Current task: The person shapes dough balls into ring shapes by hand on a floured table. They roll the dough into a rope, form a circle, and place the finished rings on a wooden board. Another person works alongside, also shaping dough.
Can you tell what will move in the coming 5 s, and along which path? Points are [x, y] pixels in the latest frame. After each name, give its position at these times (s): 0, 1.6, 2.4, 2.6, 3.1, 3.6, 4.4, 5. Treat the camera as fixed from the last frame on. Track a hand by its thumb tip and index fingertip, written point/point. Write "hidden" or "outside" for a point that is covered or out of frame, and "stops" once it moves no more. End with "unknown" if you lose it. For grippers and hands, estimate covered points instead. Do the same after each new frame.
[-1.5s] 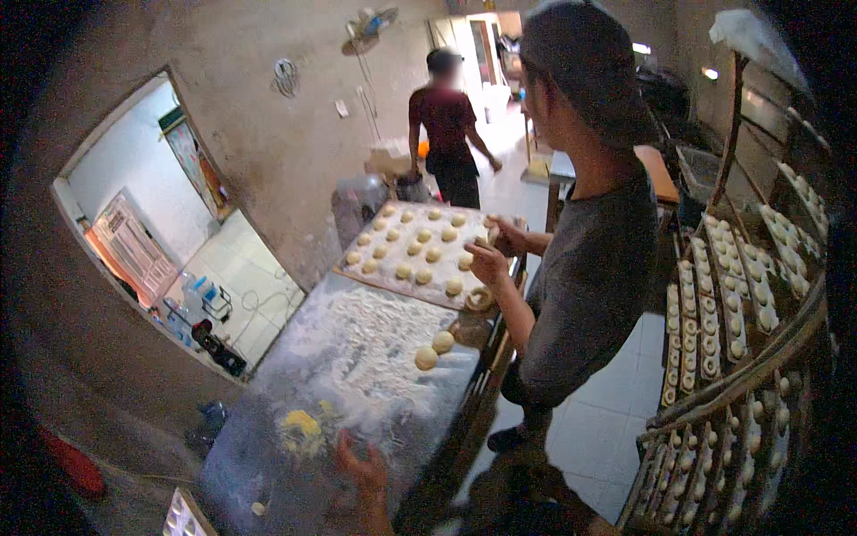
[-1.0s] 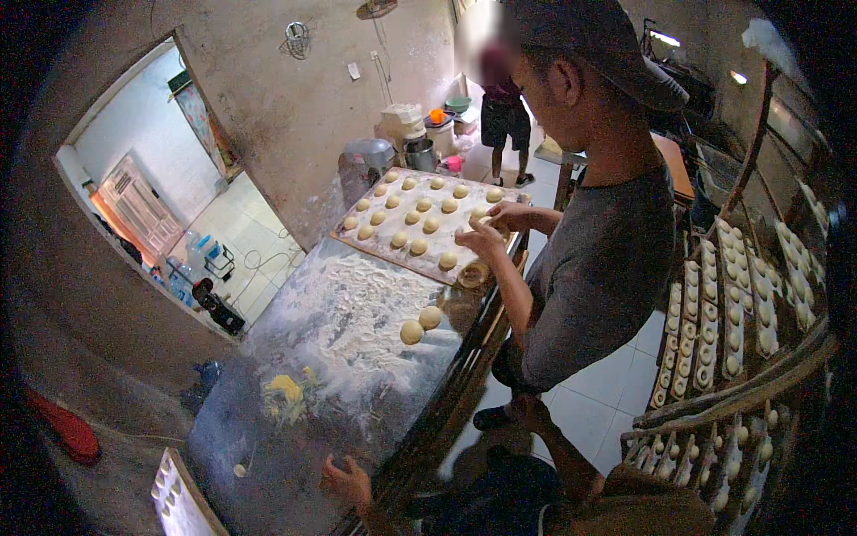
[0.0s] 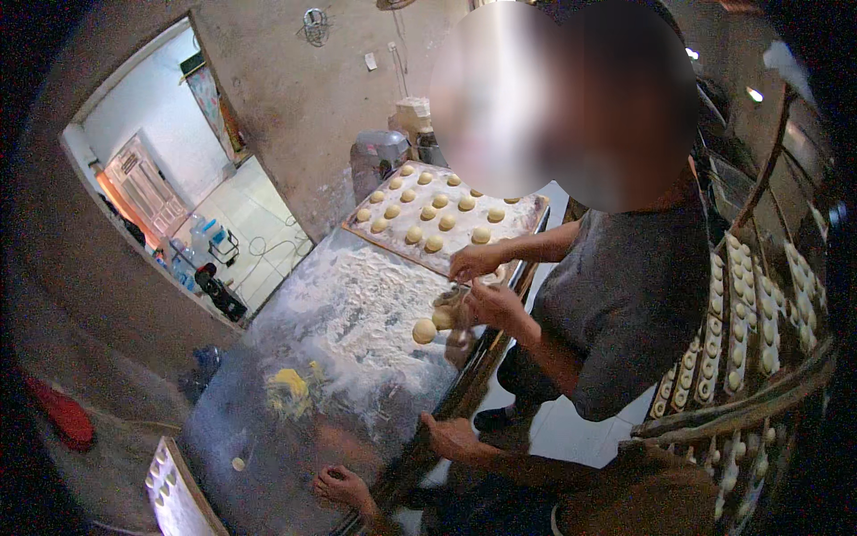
dough ball shaped into a ring: [465, 258] [465, 258] [461, 263] [460, 264] [389, 319] [374, 320] stops
dough ball shaped into a ring: [479, 236] [479, 236] [479, 236] [480, 239] [432, 275] [397, 283] stops
left hand: [329, 464]/[325, 469] outside [478, 239]/[477, 239] [467, 264]/[453, 262] [399, 313]/[386, 311] [375, 342]/[364, 343] [330, 315]/[335, 303] [405, 341]/[402, 342]
right hand: [432, 436]/[417, 408] [473, 424]/[460, 400] [489, 239]/[483, 222] [484, 247]/[476, 232] [439, 280]/[434, 271] [363, 316]/[353, 289] [350, 309]/[340, 301] [441, 350]/[425, 333]

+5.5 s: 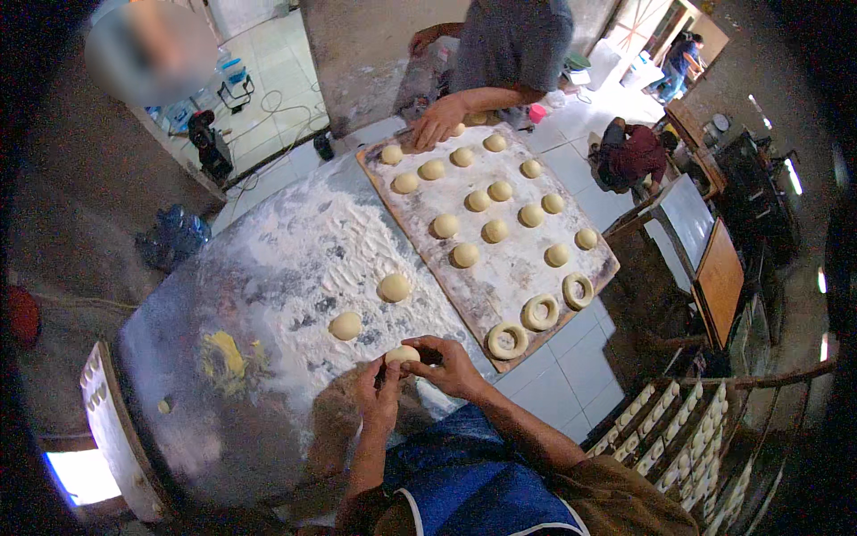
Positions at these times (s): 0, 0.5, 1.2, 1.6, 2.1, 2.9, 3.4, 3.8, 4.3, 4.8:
dough ball shaped into a ring: [402, 358] [448, 343] [515, 303] [555, 293] [585, 286] [606, 283] [600, 264] stops
dough ball shaped into a ring: [557, 255] [557, 255] [557, 255] [557, 255] [557, 255] [557, 255] [557, 255] [559, 255] [408, 357] [382, 373]
dough ball shaped into a ring: [587, 239] [587, 239] [587, 239] [587, 239] [587, 239] [587, 239] [587, 239] [575, 242] [456, 323] [415, 345]
left hand: [400, 362]/[394, 355] [444, 353]/[425, 329] [488, 290]/[477, 290] [515, 275]/[518, 283] [563, 275]/[555, 273] [587, 279]/[579, 273] [589, 259]/[575, 255] [563, 259]/[547, 249] [424, 350]/[397, 346] [412, 354]/[400, 348]
right hand: [410, 368]/[406, 340] [445, 349]/[427, 312] [515, 275]/[502, 305] [545, 288]/[538, 270] [584, 277]/[572, 278] [604, 276]/[588, 283] [599, 271]/[606, 254] [571, 243]/[574, 240] [459, 326]/[450, 312] [423, 343]/[425, 323]

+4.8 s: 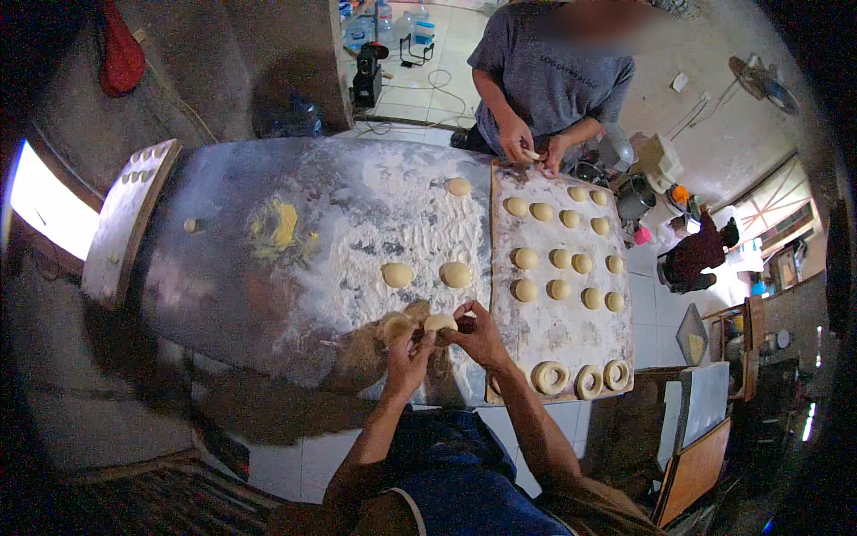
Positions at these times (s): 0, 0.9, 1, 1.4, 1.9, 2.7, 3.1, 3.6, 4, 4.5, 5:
dough ball shaped into a ring: [396, 327] [396, 327] [396, 327] [396, 327] [396, 327] [396, 327] [396, 327] [396, 327] [396, 327] [393, 329] [432, 331]
dough ball shaped into a ring: [439, 326] [455, 351] [458, 344] [485, 343] [516, 352] [538, 362] [538, 358] [519, 348] [512, 327] stops
left hand: [430, 332]/[422, 323] [445, 354]/[443, 332] [440, 335]/[439, 327] [446, 317]/[462, 332] [482, 329]/[489, 340] [515, 342]/[512, 349] [505, 340]/[505, 337] [470, 324]/[473, 326] [505, 322]/[490, 318] [386, 339]/[371, 327] [424, 329]/[415, 317]
right hand: [442, 333]/[455, 319] [476, 326]/[462, 328] [481, 322]/[467, 337] [497, 321]/[474, 343] [529, 339]/[511, 361] [548, 349]/[529, 368] [553, 348]/[535, 370] [527, 350]/[524, 344] [517, 350]/[522, 323] [507, 358]/[507, 338] [434, 346]/[434, 308]

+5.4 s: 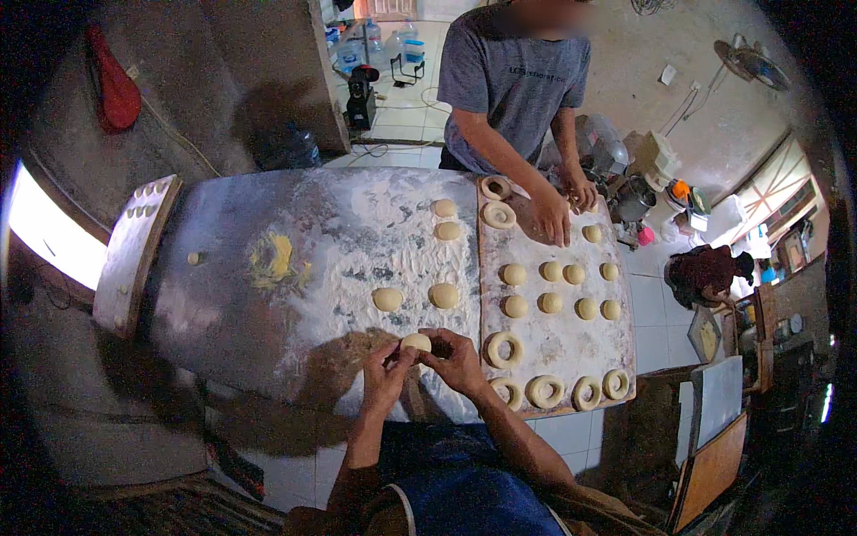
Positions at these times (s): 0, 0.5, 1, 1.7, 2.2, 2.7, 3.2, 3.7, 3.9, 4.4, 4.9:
dough ball shaped into a ring: [445, 295] [445, 295] [445, 295] [445, 295] [445, 295] [445, 295] [445, 295] [442, 294] [450, 298] [431, 333] [426, 355]
dough ball shaped into a ring: [415, 346] [418, 360] [428, 349] [475, 367] [518, 374] [525, 368] [549, 343] [539, 342] [548, 343] stops
left hand: [413, 350]/[408, 343] [414, 361]/[406, 343] [405, 329]/[413, 340] [454, 347]/[453, 352] [494, 353]/[494, 355] [500, 347]/[498, 352] [533, 323]/[521, 322] [464, 303]/[449, 293] [449, 305]/[432, 292] [425, 338]/[421, 330] [418, 356]/[410, 325]
right hand: [416, 353]/[420, 331] [420, 355]/[413, 330] [436, 325]/[429, 353] [475, 357]/[468, 369] [524, 367]/[510, 375] [550, 364]/[535, 371] [554, 353]/[569, 331] [548, 339]/[554, 323] [520, 340]/[527, 319] [428, 341]/[435, 323] [428, 338]/[425, 317]

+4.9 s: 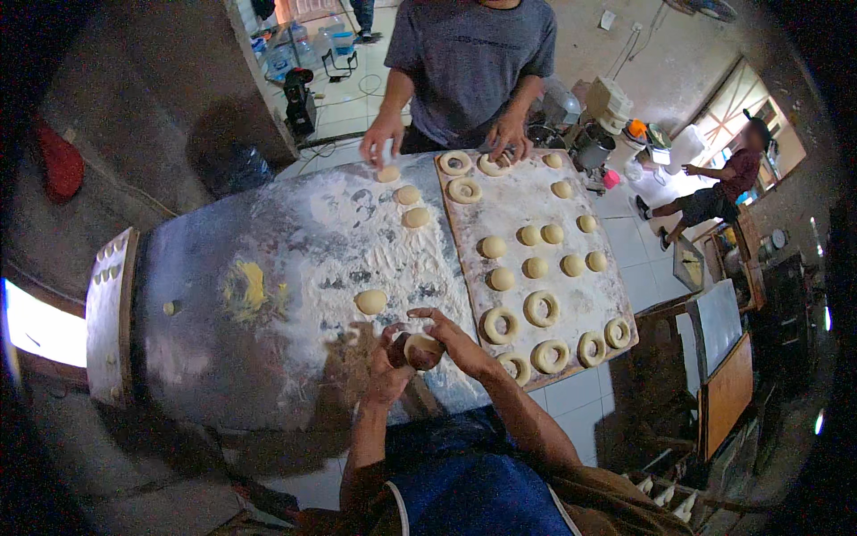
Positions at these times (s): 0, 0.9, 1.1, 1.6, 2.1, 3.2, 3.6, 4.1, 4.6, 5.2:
dough ball shaped into a ring: [371, 301] [371, 301] [371, 301] [371, 301] [371, 301] [371, 301] [364, 310] [402, 340] [391, 344] [426, 317]
dough ball shaped into a ring: [422, 351] [463, 331] [475, 329] [509, 325] [541, 320] [565, 305] [572, 300] stops
left hand: [413, 353]/[397, 323] [428, 320]/[446, 320] [440, 314]/[453, 317] [486, 313]/[478, 321] [514, 315]/[500, 301] [524, 294]/[509, 287] [376, 317]/[357, 303] [398, 344]/[392, 334] [387, 345]/[375, 328] [422, 314]/[417, 311]
right hand: [419, 334]/[410, 312] [469, 313]/[468, 338] [477, 318]/[477, 337] [531, 321]/[517, 334] [561, 313]/[543, 318] [571, 307]/[580, 289] [500, 336]/[502, 313] [403, 350]/[402, 336] [394, 359]/[397, 317] [432, 308]/[432, 326]

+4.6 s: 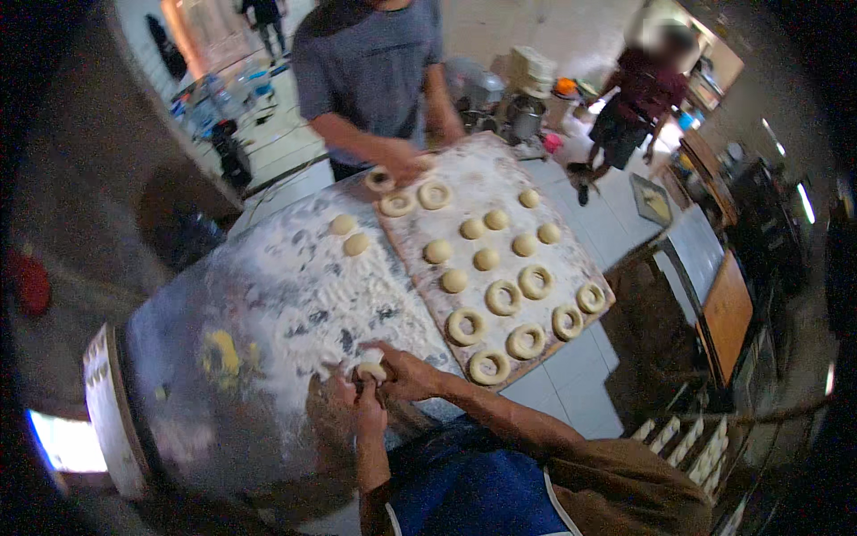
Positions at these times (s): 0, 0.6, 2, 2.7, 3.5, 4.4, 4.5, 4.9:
dough ball shaped into a ring: [370, 371] [397, 337] [525, 305] [558, 287] [578, 263] stops
pale dough ball: [454, 280] [454, 280] [454, 280] [454, 280] [454, 280] [457, 285] [465, 286] [358, 382]
pale dough ball: [486, 259] [486, 259] [486, 259] [486, 259] [486, 259] [481, 262] [478, 263] [412, 323]
left hand: [367, 373]/[352, 358] [389, 336]/[385, 333] [503, 291]/[497, 294] [542, 285]/[527, 272] [544, 250]/[540, 252] [465, 286]/[440, 281] [472, 290]/[442, 281] [360, 379]/[340, 371]
right hand: [374, 386]/[367, 345] [398, 327]/[404, 344] [529, 291]/[526, 314] [568, 273]/[559, 294] [577, 267]/[577, 266] [480, 274]/[484, 267] [473, 269]/[482, 259] [419, 327]/[417, 306]

